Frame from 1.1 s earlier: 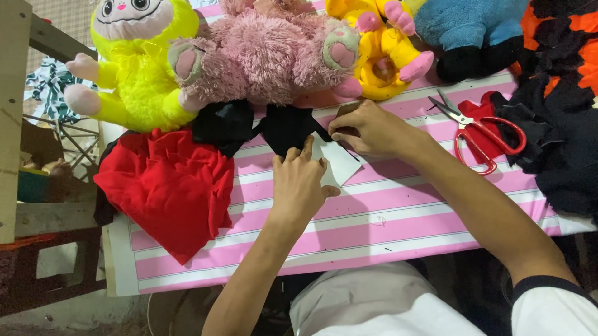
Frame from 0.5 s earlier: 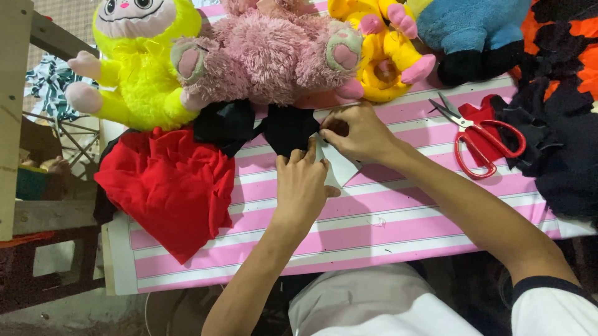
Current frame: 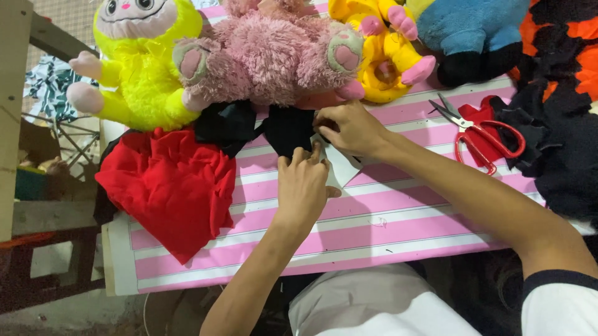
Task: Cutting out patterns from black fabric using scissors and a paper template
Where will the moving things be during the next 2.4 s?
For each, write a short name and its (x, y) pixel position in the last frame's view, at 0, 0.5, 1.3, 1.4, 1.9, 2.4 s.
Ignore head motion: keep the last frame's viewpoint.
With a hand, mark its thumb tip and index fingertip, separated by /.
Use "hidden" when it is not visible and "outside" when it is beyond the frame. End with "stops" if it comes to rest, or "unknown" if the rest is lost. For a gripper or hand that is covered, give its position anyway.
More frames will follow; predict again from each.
right hand: (319, 128)/(314, 123) (320, 127)/(307, 133) (294, 128)/(294, 126) (292, 122)/(292, 121) (309, 137)/(293, 132) (305, 138)/(304, 143)

